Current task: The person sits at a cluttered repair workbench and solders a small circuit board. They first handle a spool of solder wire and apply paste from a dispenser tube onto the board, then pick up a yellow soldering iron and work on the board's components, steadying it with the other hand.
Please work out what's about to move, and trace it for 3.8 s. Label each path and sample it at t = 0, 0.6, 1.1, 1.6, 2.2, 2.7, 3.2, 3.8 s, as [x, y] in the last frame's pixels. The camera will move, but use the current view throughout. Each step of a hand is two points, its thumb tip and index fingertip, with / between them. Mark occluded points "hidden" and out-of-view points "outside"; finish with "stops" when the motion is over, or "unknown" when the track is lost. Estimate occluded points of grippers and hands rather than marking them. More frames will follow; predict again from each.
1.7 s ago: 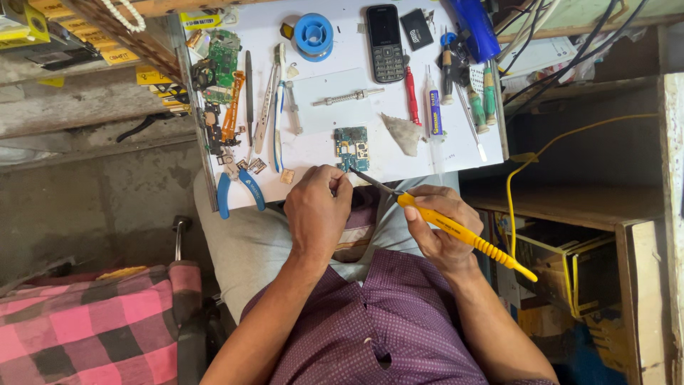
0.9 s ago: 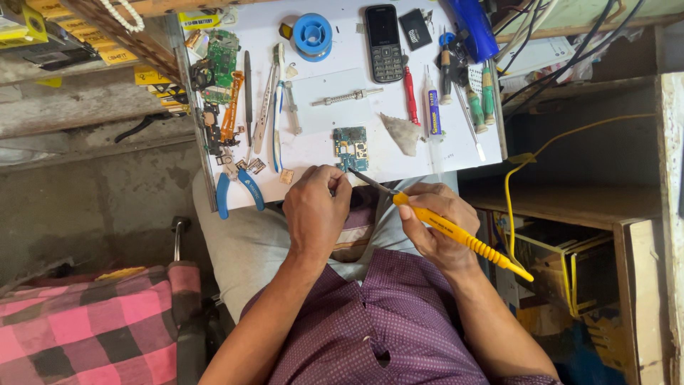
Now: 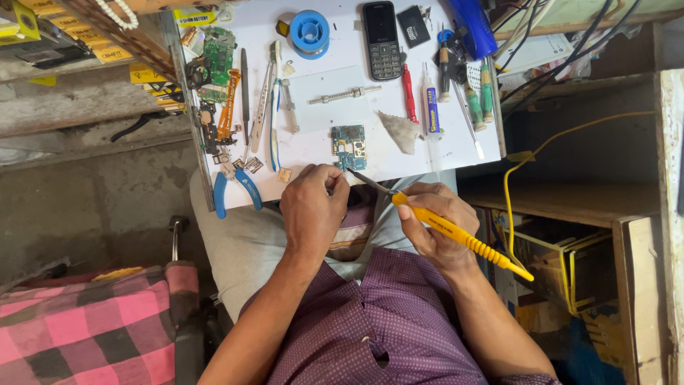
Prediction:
yellow soldering iron: [439, 221] [441, 223] [439, 219] [438, 218] [439, 219] [520, 218] [541, 207] [543, 208]
small copper wire spool: hidden hidden hidden hidden hidden [328, 206] [317, 232] [317, 226]
left hand: [342, 177]/[339, 177] [342, 176]/[338, 177] [343, 175]/[336, 178] [343, 176]/[336, 177] [341, 177]/[336, 177] [332, 177]/[332, 176] [326, 193]/[325, 192] [325, 192]/[321, 188]
right hand: [399, 203]/[416, 198] [399, 202]/[416, 197] [397, 200]/[415, 194] [396, 201]/[413, 195] [395, 201]/[413, 194] [494, 199]/[517, 199] [532, 197]/[541, 197] [536, 198]/[544, 197]

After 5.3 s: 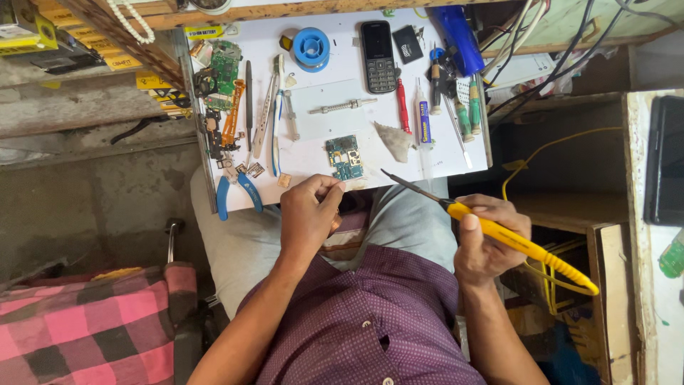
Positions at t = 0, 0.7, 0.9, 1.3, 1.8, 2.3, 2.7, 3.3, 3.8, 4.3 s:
yellow soldering iron: [492, 228] [442, 232] [439, 231] [435, 229] [434, 229] [435, 229] [440, 234] [440, 234] [436, 231] [438, 217]
right hand: [465, 214]/[486, 210] [411, 215]/[428, 210] [406, 214]/[423, 209] [403, 214]/[419, 208] [402, 213]/[418, 207] [402, 212]/[417, 207] [406, 214]/[423, 210] [407, 215]/[424, 211] [404, 213]/[420, 207] [400, 199]/[414, 194]

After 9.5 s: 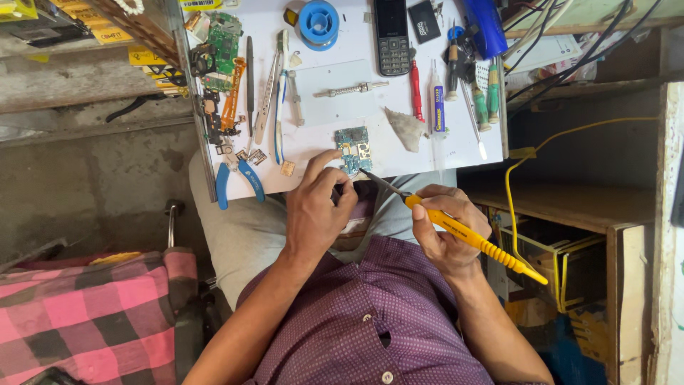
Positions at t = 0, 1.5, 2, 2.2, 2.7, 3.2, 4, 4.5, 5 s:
yellow soldering iron: [451, 224] [449, 224] [450, 223] [449, 225] [452, 231] [503, 227] [480, 222] [456, 213] [450, 210]
left hand: [347, 185]/[341, 181] [346, 183]/[337, 185] [346, 183]/[338, 183] [347, 184]/[338, 184] [347, 185]/[339, 185] [346, 185]/[338, 181] [339, 171]/[334, 167] stops
right hand: [414, 203]/[429, 197] [413, 203]/[430, 199] [412, 202]/[429, 198] [409, 202]/[427, 197] [415, 207]/[434, 203] [475, 207]/[495, 206] [445, 200]/[463, 197] [422, 196]/[437, 192] [416, 193]/[431, 188]

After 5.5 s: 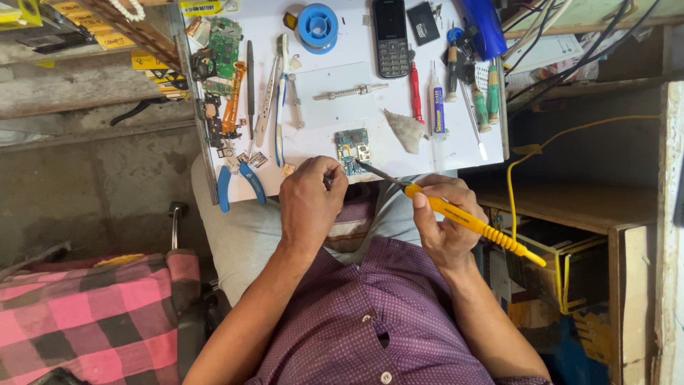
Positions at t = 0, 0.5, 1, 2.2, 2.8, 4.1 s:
yellow soldering iron: [450, 211] [446, 212] [492, 212] [455, 210] [459, 200] [470, 191]
right hand: [414, 192]/[429, 188] [411, 193]/[427, 188] [458, 191]/[477, 191] [417, 190]/[433, 186] [420, 185]/[436, 182] [433, 181]/[449, 175]

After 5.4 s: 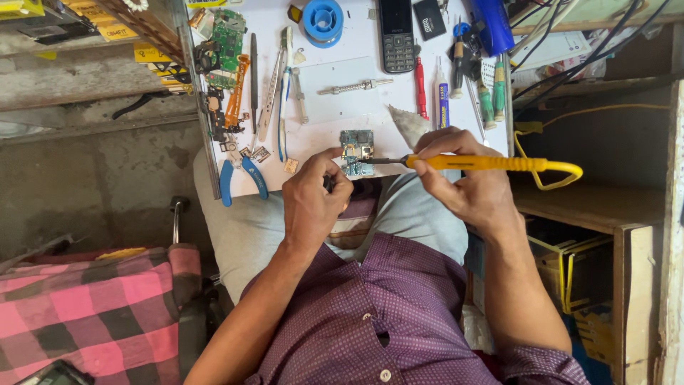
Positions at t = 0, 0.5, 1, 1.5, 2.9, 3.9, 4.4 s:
yellow soldering iron: [468, 163] [482, 164] [473, 179] [467, 178] [476, 202] [472, 196] [515, 194]
small copper wire spool: [328, 185] [323, 184] [323, 186] [322, 186] [338, 206] stops
left hand: [343, 177]/[336, 168] [340, 176]/[329, 173] [341, 178]/[329, 176] [340, 180]/[329, 177] [340, 166]/[338, 162] [344, 167]/[339, 163] [337, 162]/[337, 161]
right hand: [415, 165]/[428, 152] [444, 164]/[456, 153] [440, 174]/[451, 166] [427, 171]/[442, 164] [438, 189]/[453, 182] [436, 183]/[451, 176] [493, 183]/[509, 176]

